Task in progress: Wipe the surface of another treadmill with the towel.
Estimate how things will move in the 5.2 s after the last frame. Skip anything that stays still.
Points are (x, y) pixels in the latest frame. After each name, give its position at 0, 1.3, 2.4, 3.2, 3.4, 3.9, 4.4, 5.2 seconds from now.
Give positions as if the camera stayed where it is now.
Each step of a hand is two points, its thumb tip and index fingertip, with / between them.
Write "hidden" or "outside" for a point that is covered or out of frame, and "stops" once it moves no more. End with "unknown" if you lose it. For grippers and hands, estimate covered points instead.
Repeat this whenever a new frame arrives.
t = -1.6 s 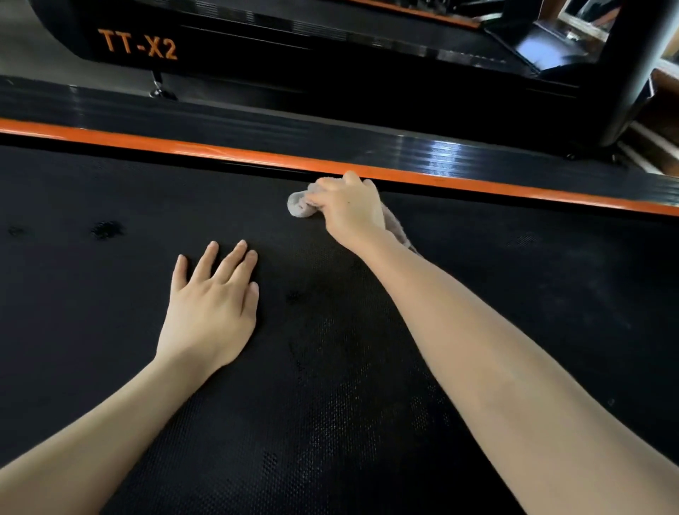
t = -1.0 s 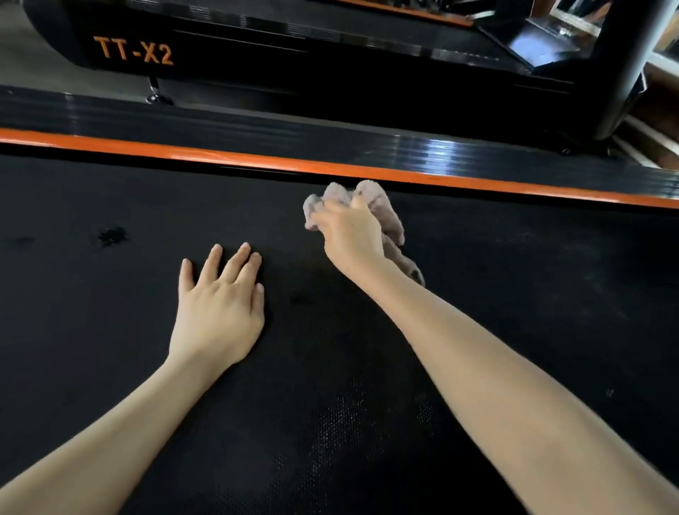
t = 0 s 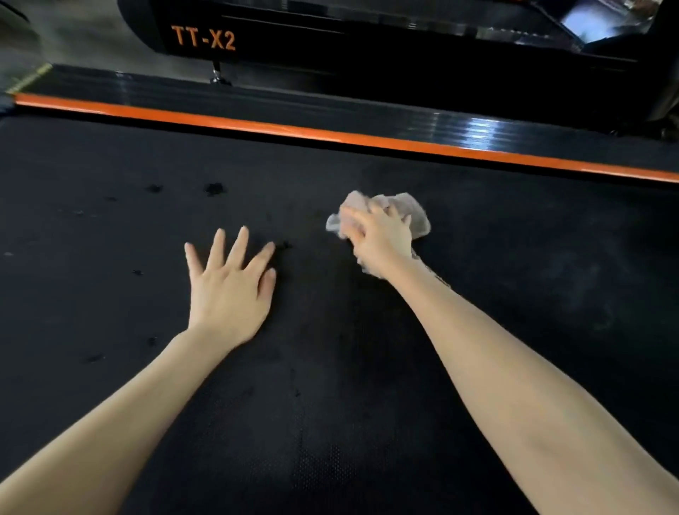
gray towel: (382, 223) (256, 426) (333, 240) (330, 214) (394, 193) (334, 169) (318, 172) (335, 296)
left hand: (268, 265)/(268, 241) (153, 325)/(157, 282) (228, 244)/(236, 217) (239, 193)/(239, 171) (241, 196)/(241, 174) (240, 195)/(240, 171) (241, 195)/(240, 172) (237, 199)/(235, 179)
right hand: (345, 222)/(343, 208) (214, 467)/(184, 447) (301, 228)/(307, 208) (299, 199)/(298, 185) (364, 170)/(367, 169) (310, 157)/(311, 156) (290, 160)/(299, 158) (302, 293)/(301, 269)

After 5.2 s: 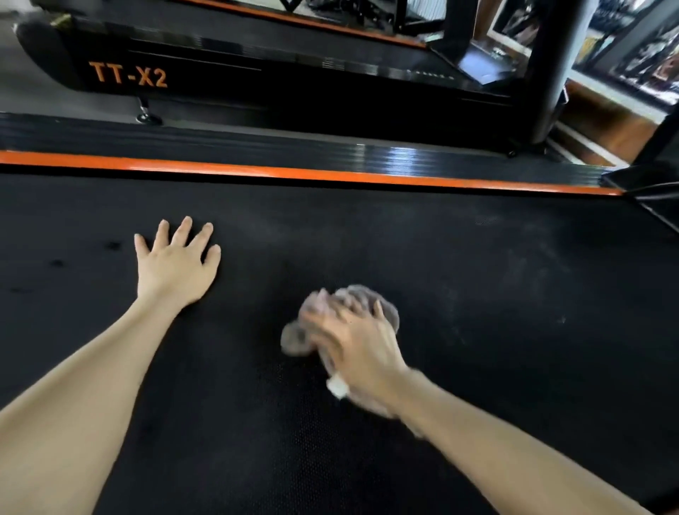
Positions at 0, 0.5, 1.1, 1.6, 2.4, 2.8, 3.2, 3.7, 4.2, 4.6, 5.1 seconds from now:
gray towel: (343, 334) (301, 474) (374, 449) outside outside (226, 375) (279, 274) (255, 278) (185, 392) (179, 310) (186, 313)
left hand: (214, 247)/(207, 225) (158, 377)/(160, 333) (146, 396)/(150, 351) (60, 386)/(86, 345) (50, 417)/(68, 357) (27, 436)/(77, 361) (133, 306)/(139, 269) (113, 278)/(123, 247) (101, 276)/(102, 252) stops
right hand: (310, 338)/(301, 311) outside/(244, 500) (353, 478)/(318, 430) outside outside (183, 382)/(178, 358) (246, 261)/(244, 249) (218, 276)/(224, 266) (153, 411)/(127, 399) (140, 324)/(127, 308) (154, 320)/(139, 299)

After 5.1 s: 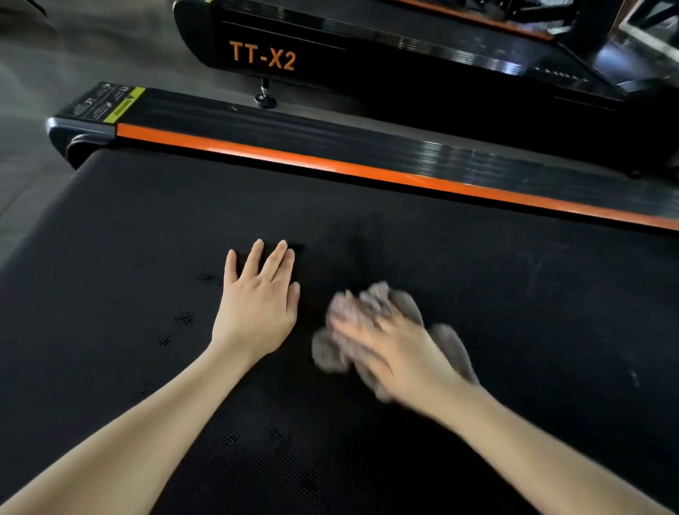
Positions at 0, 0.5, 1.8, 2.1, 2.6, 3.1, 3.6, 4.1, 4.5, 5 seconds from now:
gray towel: (380, 334) (465, 330) (438, 216) (375, 199) (600, 306) (449, 449) (575, 429) outside outside outside
left hand: (298, 281)/(287, 249) (295, 280)/(286, 245) (297, 282)/(285, 258) (300, 282)/(287, 258) (296, 281)/(290, 247) (270, 323)/(264, 283) (219, 444)/(220, 385) (124, 399)/(151, 345) (87, 387)/(128, 337) (81, 392)/(119, 338)
right hand: (351, 337)/(331, 310) (479, 276)/(461, 251) (439, 223)/(433, 200) (350, 212)/(349, 182) (580, 330)/(571, 283) (495, 491)/(444, 462) (531, 442)/(539, 374) outside outside/(186, 501) outside/(132, 498)

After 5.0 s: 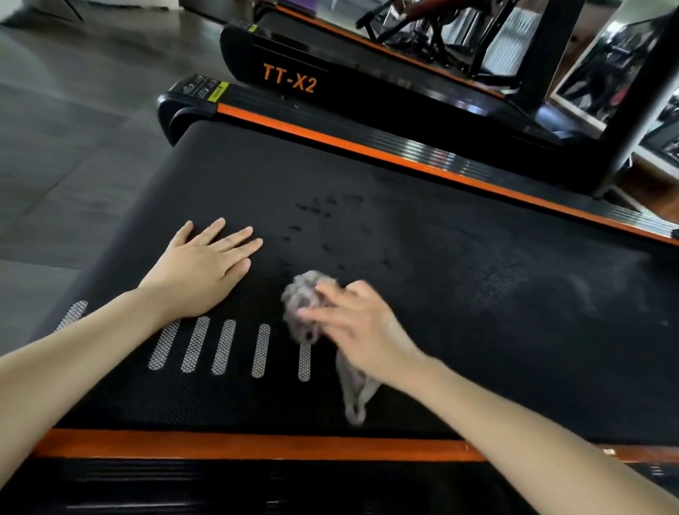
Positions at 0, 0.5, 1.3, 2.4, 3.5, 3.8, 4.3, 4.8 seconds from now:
gray towel: (321, 321) (291, 313) (433, 260) (380, 210) (314, 192) (314, 227) (380, 266) (379, 211)
left hand: (246, 255)/(261, 230) (246, 254)/(244, 221) (249, 251)/(247, 226) (227, 206)/(221, 197) (228, 205)/(220, 196) (228, 207)/(220, 198) (228, 206)/(221, 197) (234, 171)/(225, 158)
right hand: (319, 323)/(296, 312) (291, 311)/(267, 305) (435, 243)/(421, 235) (385, 196)/(375, 185) (315, 180)/(298, 164) (316, 221)/(293, 219) (385, 267)/(364, 252) (385, 200)/(370, 187)

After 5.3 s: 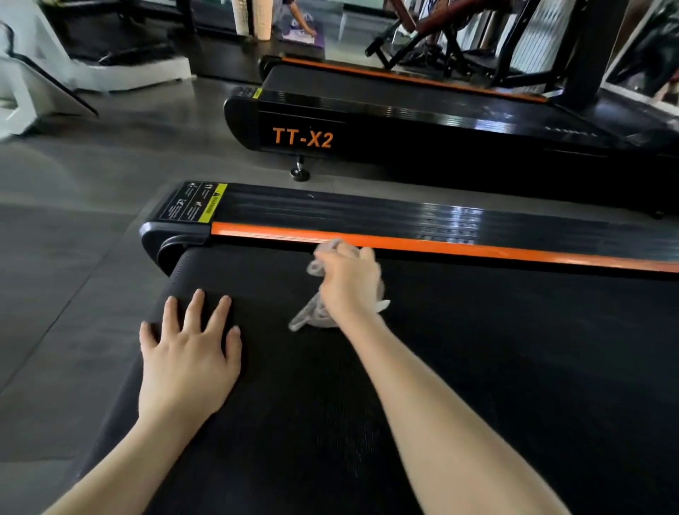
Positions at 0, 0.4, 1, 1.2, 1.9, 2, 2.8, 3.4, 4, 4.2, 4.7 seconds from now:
gray towel: (331, 285) (408, 283) (311, 420) (526, 387) outside outside outside outside (171, 445) (227, 310) (136, 373)
left hand: (234, 330)/(223, 306) (231, 326)/(223, 293) (227, 326)/(223, 294) (228, 327)/(224, 296) (224, 388)/(211, 350) (249, 406)/(232, 366) outside/(72, 506) outside/(75, 466) outside/(75, 450) outside/(79, 447) outside/(95, 444)
right hand: (331, 270)/(319, 246) (412, 280)/(392, 255) (320, 410)/(285, 392) (538, 374)/(506, 343) outside outside/(635, 474) outside outside (174, 424)/(140, 418) (229, 292)/(208, 280) (137, 359)/(116, 358)

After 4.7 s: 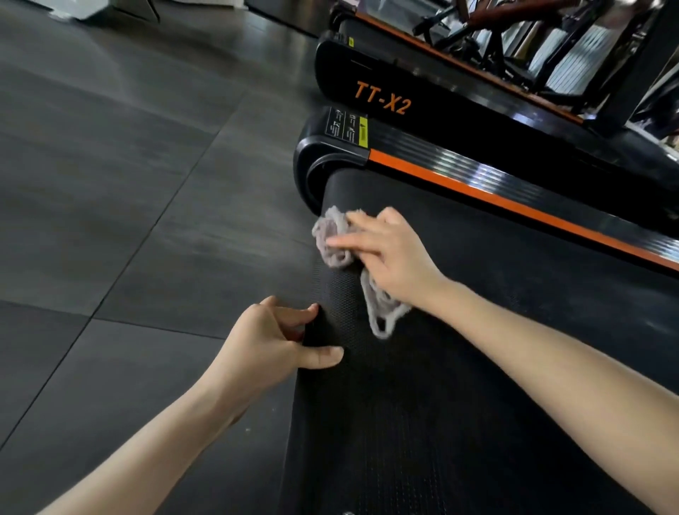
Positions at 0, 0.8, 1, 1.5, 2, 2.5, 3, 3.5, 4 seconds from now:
gray towel: (350, 255) (521, 263) (484, 279) (438, 368) outside (342, 235) outside outside outside
left hand: (346, 354)/(325, 302) (346, 364)/(332, 311) (372, 372)/(336, 309) (298, 352)/(319, 331) (273, 352)/(302, 355) (244, 335)/(269, 350) (275, 289)/(296, 284) (406, 367)/(417, 342) (481, 412)/(449, 358)
right hand: (356, 243)/(330, 240) (532, 255)/(510, 239) (489, 261)/(466, 249) (450, 350)/(401, 336) outside (328, 225)/(311, 230) outside outside outside

